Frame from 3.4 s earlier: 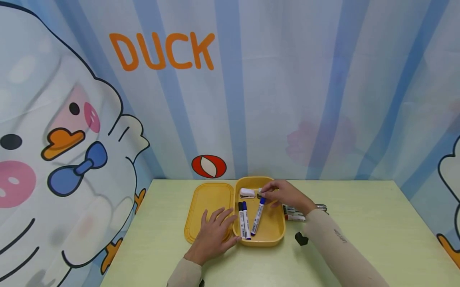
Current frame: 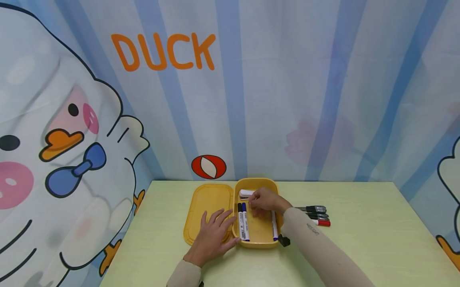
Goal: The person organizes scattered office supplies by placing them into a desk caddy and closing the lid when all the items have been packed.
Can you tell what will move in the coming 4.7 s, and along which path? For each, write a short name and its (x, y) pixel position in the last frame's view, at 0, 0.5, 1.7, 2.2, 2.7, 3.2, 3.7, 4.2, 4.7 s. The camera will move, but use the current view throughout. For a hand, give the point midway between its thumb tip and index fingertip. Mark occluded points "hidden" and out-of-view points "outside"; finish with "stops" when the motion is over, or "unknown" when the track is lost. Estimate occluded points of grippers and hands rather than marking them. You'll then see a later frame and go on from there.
right hand: (247, 200) (249, 195) (266, 196) (283, 200) (304, 202) (310, 207) (314, 208) (316, 211) (318, 213)

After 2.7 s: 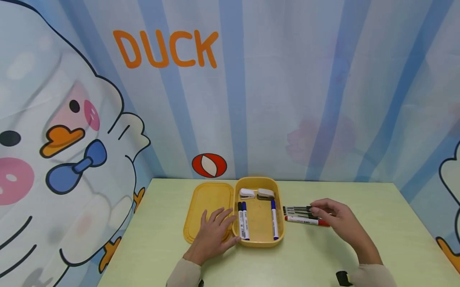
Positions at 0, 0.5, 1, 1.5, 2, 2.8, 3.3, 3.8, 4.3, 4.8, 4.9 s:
right hand: (304, 202) (311, 207) (315, 208) (316, 211) (318, 213) (318, 215) (318, 217) (318, 219) (317, 220) (319, 217) (319, 216)

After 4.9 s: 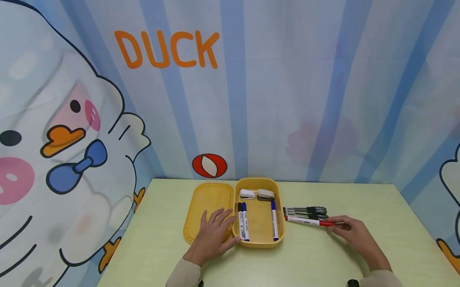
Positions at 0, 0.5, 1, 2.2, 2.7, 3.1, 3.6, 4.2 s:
red-capped white marker: (309, 222) (311, 219) (313, 219) (304, 207) (298, 207) (291, 206) (286, 207) (281, 208)
right hand: (319, 217) (320, 211) (323, 205) (313, 189) (305, 186) (296, 184) (290, 184) (286, 185)

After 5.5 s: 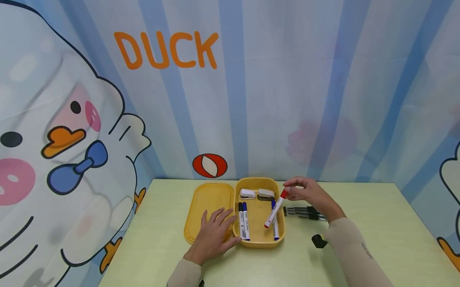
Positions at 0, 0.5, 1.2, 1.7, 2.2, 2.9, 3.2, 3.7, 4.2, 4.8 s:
red-capped white marker: (277, 208) (274, 209) (273, 209) (273, 210) (270, 213) (269, 213) (268, 214) (265, 216) stops
right hand: (279, 184) (276, 184) (273, 184) (271, 185) (268, 186) (265, 188) (263, 188) (259, 189) stops

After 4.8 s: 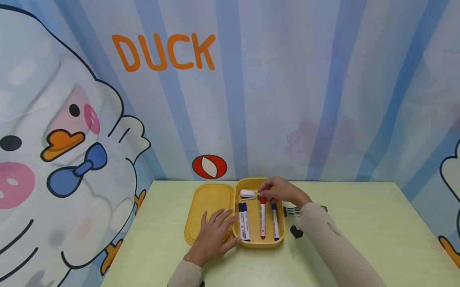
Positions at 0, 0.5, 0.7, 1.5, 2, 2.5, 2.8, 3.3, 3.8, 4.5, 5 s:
red-capped white marker: (263, 218) (263, 219) (263, 220) (263, 221) (251, 221) stops
right hand: (257, 189) (256, 191) (256, 191) (255, 192) (257, 192) (266, 191) (272, 195) (282, 198) (293, 203) (307, 206) (314, 207)

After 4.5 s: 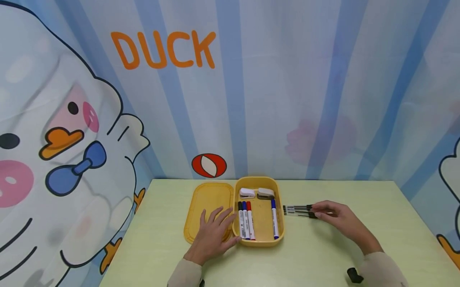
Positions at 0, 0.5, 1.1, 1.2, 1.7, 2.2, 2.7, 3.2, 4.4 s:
right hand: (306, 205) (313, 206) (318, 205) (318, 205) (321, 204) (319, 205) (317, 206) (318, 207) (318, 212)

